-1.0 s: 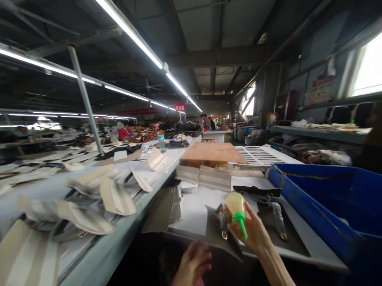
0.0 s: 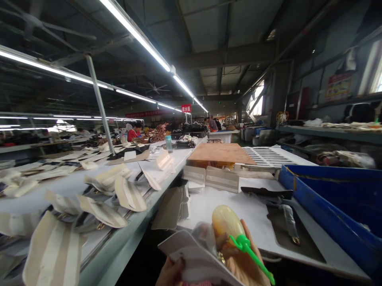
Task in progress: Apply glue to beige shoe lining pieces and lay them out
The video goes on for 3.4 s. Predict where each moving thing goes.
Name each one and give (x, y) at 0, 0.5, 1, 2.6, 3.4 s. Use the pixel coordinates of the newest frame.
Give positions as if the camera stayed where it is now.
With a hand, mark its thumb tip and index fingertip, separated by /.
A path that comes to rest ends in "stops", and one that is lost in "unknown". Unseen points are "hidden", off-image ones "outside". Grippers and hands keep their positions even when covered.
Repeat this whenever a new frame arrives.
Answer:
glue bottle with green nozzle: (229, 228) (244, 206) (229, 202) (222, 233) (221, 214)
beige-lined dark panel with handle: (197, 261) (170, 218) (191, 226) (197, 245) (193, 251)
left hand: (182, 255)/(178, 243) (159, 236)/(156, 229) (182, 222)/(187, 216) (196, 238)/(191, 227) (190, 238)/(193, 230)
right hand: (238, 221)/(215, 222) (250, 206)/(236, 200) (240, 202)/(226, 191) (223, 253)/(226, 211) (227, 212)/(216, 203)

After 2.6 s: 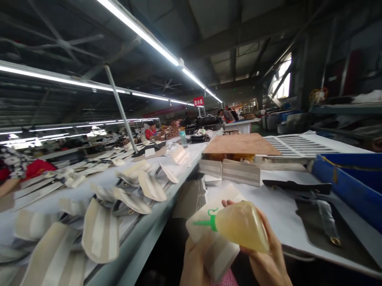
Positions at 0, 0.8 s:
glue bottle with green nozzle: (239, 225) (239, 206)
right hand: (240, 244)/(243, 204) (244, 205)/(233, 195)

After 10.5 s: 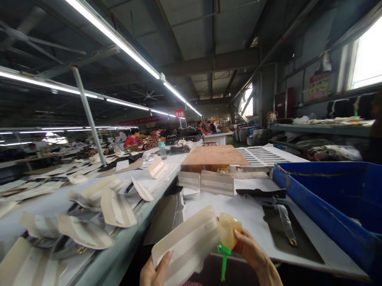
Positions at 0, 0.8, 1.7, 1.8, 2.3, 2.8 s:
glue bottle with green nozzle: (229, 232) (204, 195) (257, 185) (259, 187) (226, 197) (199, 221)
beige-lined dark panel with handle: (186, 245) (187, 192) (185, 204) stops
beige-lined dark panel with handle: (261, 193) (261, 193) (270, 193) (271, 193) (197, 201) (152, 249)
left hand: (169, 248)/(169, 249) (164, 245)/(160, 241) unknown
right hand: (234, 230)/(225, 225) (205, 193)/(204, 194) (260, 182)/(259, 184) (262, 183)/(261, 185) (228, 193)/(225, 192) (199, 226)/(194, 223)

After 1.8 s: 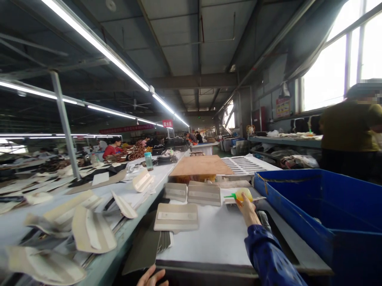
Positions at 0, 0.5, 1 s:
glue bottle with green nozzle: (242, 195) (214, 206) (188, 234)
beige-lined dark panel with handle: (252, 200) (187, 211) (146, 263)
right hand: (245, 191)/(245, 193) (214, 203)/(212, 202) (187, 239)/(183, 237)

